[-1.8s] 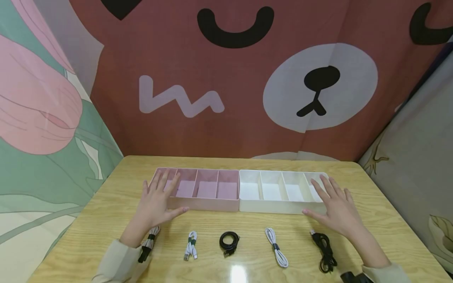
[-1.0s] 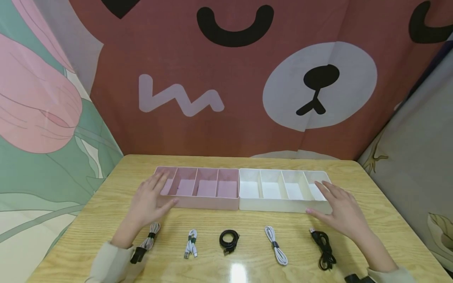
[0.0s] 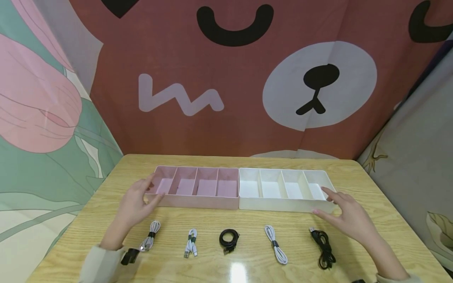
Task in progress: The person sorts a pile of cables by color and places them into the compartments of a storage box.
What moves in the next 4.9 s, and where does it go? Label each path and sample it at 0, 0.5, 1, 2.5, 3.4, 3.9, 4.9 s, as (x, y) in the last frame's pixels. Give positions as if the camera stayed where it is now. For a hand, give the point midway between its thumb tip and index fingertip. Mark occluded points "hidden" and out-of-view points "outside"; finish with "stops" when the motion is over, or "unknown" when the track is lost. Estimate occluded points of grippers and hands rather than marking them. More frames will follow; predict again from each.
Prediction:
left hand: (160, 185) (154, 185) (149, 185) (148, 184) (152, 186) (154, 189) (155, 190)
right hand: (320, 200) (323, 203) (325, 208) (325, 223) (323, 233) (321, 237) (318, 238)

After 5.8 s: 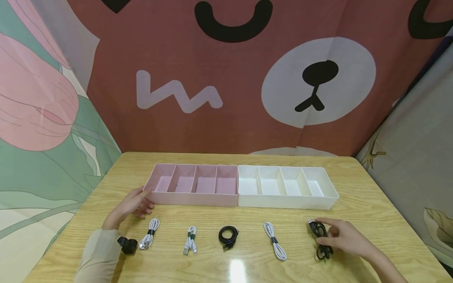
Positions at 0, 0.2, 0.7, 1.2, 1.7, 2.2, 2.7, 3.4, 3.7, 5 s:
bundled black USB cable: (321, 240) (321, 238) (321, 235) (320, 229) (318, 226) (317, 222) (315, 218) (313, 215) (310, 212) (299, 200)
right hand: (317, 229) (317, 228) (318, 224) (317, 220) (315, 217) (314, 214) (313, 209) (310, 206) (308, 203) (298, 192)

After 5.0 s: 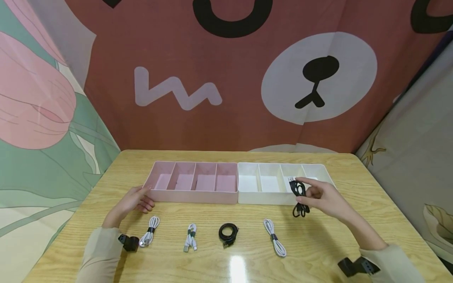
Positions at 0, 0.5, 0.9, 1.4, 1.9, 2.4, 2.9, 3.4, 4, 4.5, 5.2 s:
bundled black USB cable: (299, 197) (295, 193) (291, 190) (286, 186) (281, 184) (275, 181) (270, 179) (265, 178) (259, 177) (257, 175) (250, 174)
right hand: (298, 189) (293, 185) (290, 182) (285, 178) (281, 175) (274, 173) (270, 171) (264, 169) (258, 168) (256, 167) (249, 166)

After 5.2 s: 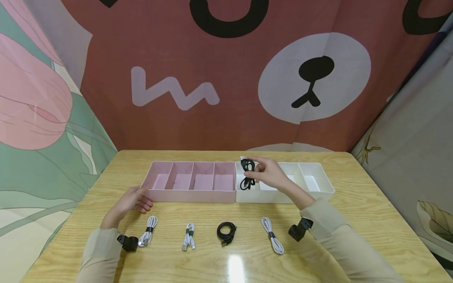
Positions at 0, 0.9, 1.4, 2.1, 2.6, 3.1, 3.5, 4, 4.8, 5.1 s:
bundled black USB cable: (248, 173) (241, 171) (237, 170) (230, 171) (228, 173) (227, 175) (221, 181) stops
right hand: (247, 165) (240, 164) (236, 162) (230, 164) (226, 166) (225, 168) (228, 172) (229, 175) (232, 176) (232, 177)

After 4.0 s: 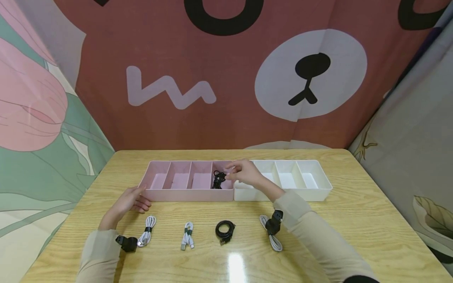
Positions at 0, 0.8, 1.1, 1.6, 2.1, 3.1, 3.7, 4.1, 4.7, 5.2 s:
right hand: (227, 174) (229, 175) (230, 176) (231, 179) (231, 184) (229, 200) (230, 208) (231, 214) (230, 219) (230, 222)

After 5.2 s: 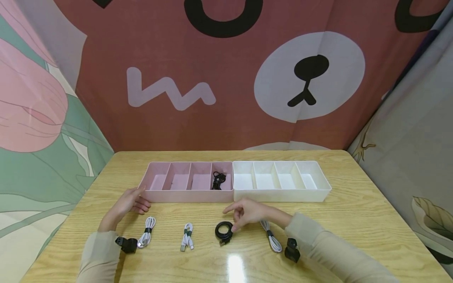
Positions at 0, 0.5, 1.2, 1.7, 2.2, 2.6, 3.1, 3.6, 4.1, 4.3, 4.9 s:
round coiled black cable: (224, 232) (224, 232) (224, 232) (224, 232) (224, 231) (224, 230) (225, 228) (225, 226) (225, 222) (225, 221) (224, 217)
right hand: (229, 222) (230, 226) (229, 229) (229, 230) (226, 226) (225, 225) (227, 222) (228, 219) (227, 216) (228, 216) (227, 211)

